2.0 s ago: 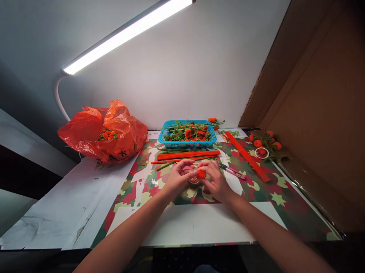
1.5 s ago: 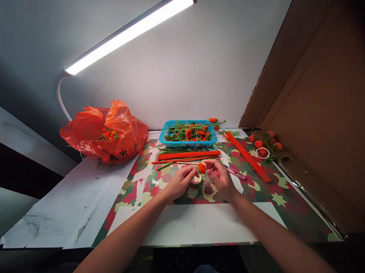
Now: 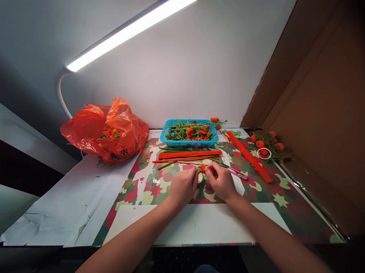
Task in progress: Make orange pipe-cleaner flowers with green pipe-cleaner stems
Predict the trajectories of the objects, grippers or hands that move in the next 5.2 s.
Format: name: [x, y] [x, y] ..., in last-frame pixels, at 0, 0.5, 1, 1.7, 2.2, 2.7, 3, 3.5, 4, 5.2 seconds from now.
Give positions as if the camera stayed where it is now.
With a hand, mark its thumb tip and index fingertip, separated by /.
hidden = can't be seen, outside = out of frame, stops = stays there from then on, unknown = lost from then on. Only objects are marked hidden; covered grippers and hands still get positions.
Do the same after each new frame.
orange pipe-cleaner flower with green base: [202, 168] [203, 169] [203, 172] [195, 167] [111, 133] hidden hidden hidden hidden hidden
left hand: [198, 172]/[197, 179] [195, 165]/[196, 168] [202, 173]/[202, 172] [193, 165]/[194, 163] [107, 131]/[108, 129] unknown
right hand: [205, 168]/[206, 173] [206, 168]/[202, 174] [205, 169]/[201, 175] [205, 172]/[199, 168] [201, 177]/[196, 174] [202, 175]/[197, 175] [198, 180]/[193, 178] [200, 181]/[194, 180] stops

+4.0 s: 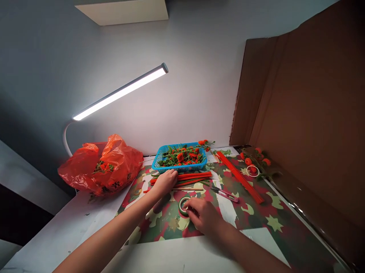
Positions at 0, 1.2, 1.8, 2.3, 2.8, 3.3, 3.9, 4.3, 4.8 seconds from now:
orange pipe cleaner: hidden hidden [187, 167] [181, 209] [182, 218] [177, 227] [132, 190] [149, 209] [151, 214]
orange pipe cleaner: hidden hidden [187, 168] [182, 212] [183, 219] [177, 228] [256, 174] [226, 196] [223, 200]
left hand: [176, 176]/[175, 180] [177, 178]/[175, 180] [175, 173]/[173, 176] [191, 203]/[187, 215] [182, 215]/[184, 213] [202, 188]/[200, 189] [168, 176]/[173, 176] [184, 191]/[185, 194] [188, 197]/[187, 198]
right hand: [190, 211]/[183, 212] [190, 210]/[184, 211] [189, 205]/[186, 202] [202, 183]/[199, 185] [205, 181]/[202, 185] [197, 188]/[197, 199] [272, 179]/[260, 175] [193, 194]/[185, 191] [191, 199]/[189, 206]

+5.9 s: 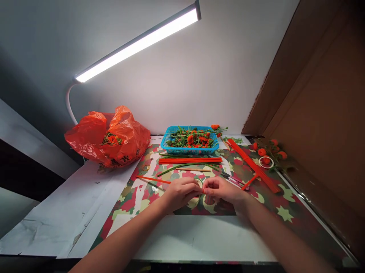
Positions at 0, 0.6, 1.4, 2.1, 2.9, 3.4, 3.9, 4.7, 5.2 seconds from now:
orange pipe cleaner: [165, 182] [142, 204] [158, 191] [128, 222] [164, 185] [160, 187] [161, 193] [157, 190] [158, 190]
orange pipe cleaner: [245, 187] [238, 179] [244, 188] [242, 183] [241, 183] [242, 189] [242, 189] [239, 186] [238, 185]
left hand: [200, 192]/[202, 194] [202, 185]/[196, 190] [198, 187]/[198, 191] [201, 185]/[199, 185] [201, 184]/[199, 189] [198, 188]/[201, 187] [200, 182]/[198, 186] [197, 183]/[197, 185] [196, 181]/[196, 184]
right hand: [203, 190]/[205, 193] [204, 183]/[205, 190] [202, 186]/[203, 187] [206, 183]/[205, 188] [206, 184]/[206, 188] [203, 182]/[206, 186] [205, 181]/[205, 185] [204, 182]/[201, 186] [204, 182]/[202, 186]

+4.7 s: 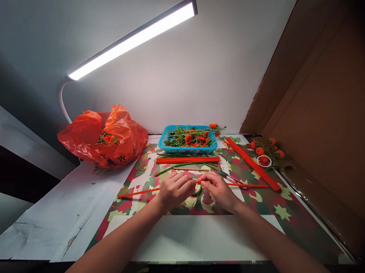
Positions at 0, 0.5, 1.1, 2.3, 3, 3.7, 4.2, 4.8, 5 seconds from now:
orange pipe cleaner: [154, 190] [155, 190] [141, 210] [112, 230] [143, 219] [167, 209] [166, 211] stops
orange pipe cleaner: [237, 185] [236, 184] [236, 177] [233, 176] [232, 172] [229, 176] stops
left hand: [194, 183]/[194, 185] [193, 181]/[194, 184] [191, 181]/[193, 185] [197, 181]/[193, 191] stops

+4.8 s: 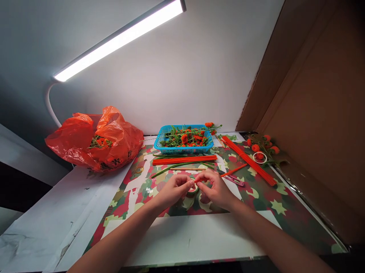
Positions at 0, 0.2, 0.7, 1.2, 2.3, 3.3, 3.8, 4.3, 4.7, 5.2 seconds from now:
orange pipe cleaner: [163, 214] [162, 214] [162, 214] [162, 214] hidden [147, 200] [130, 216] [107, 232] [118, 227] [129, 219]
left hand: [197, 181]/[191, 192] [198, 182]/[191, 192] [197, 181]/[191, 192] [198, 181]/[189, 192] [195, 182]/[193, 187] [188, 187]/[190, 191] [189, 192]/[190, 197] [193, 190]/[191, 195] [191, 184]/[187, 189] [193, 186]/[188, 190]
right hand: [197, 182]/[195, 184] [197, 183]/[196, 185] [197, 183]/[195, 184] [198, 183]/[195, 184] [199, 179]/[196, 182] [197, 184]/[198, 192] [197, 187]/[199, 194] [197, 185]/[198, 191] stops

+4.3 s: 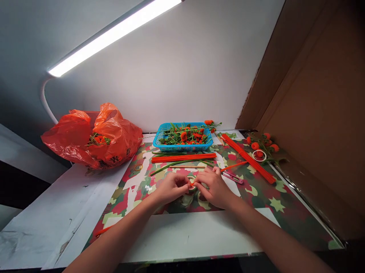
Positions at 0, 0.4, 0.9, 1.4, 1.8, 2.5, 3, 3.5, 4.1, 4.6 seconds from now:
orange pipe cleaner: [106, 230] [116, 224] [127, 216] [128, 216] [146, 199] [145, 203] [139, 209] [141, 206] [209, 159] [224, 182]
orange pipe cleaner: [225, 169] [226, 172] [225, 175] [226, 174] [226, 173] [226, 173] [228, 171] [229, 169] [287, 162] [281, 170]
left hand: [192, 187]/[189, 193] [190, 182]/[186, 187] [192, 184]/[187, 188] [192, 184]/[187, 188] [194, 184]/[190, 187] [192, 182]/[188, 190] [195, 179]/[191, 188] [192, 182]/[189, 189] [173, 165]/[171, 171] [175, 164]/[181, 168]
right hand: [196, 183]/[197, 189] [196, 180]/[195, 186] [197, 180]/[195, 187] [197, 180]/[195, 186] [198, 180]/[195, 186] [199, 179]/[194, 182] [198, 177]/[194, 180] [198, 178]/[196, 181] [233, 155]/[233, 159] [193, 177]/[190, 181]

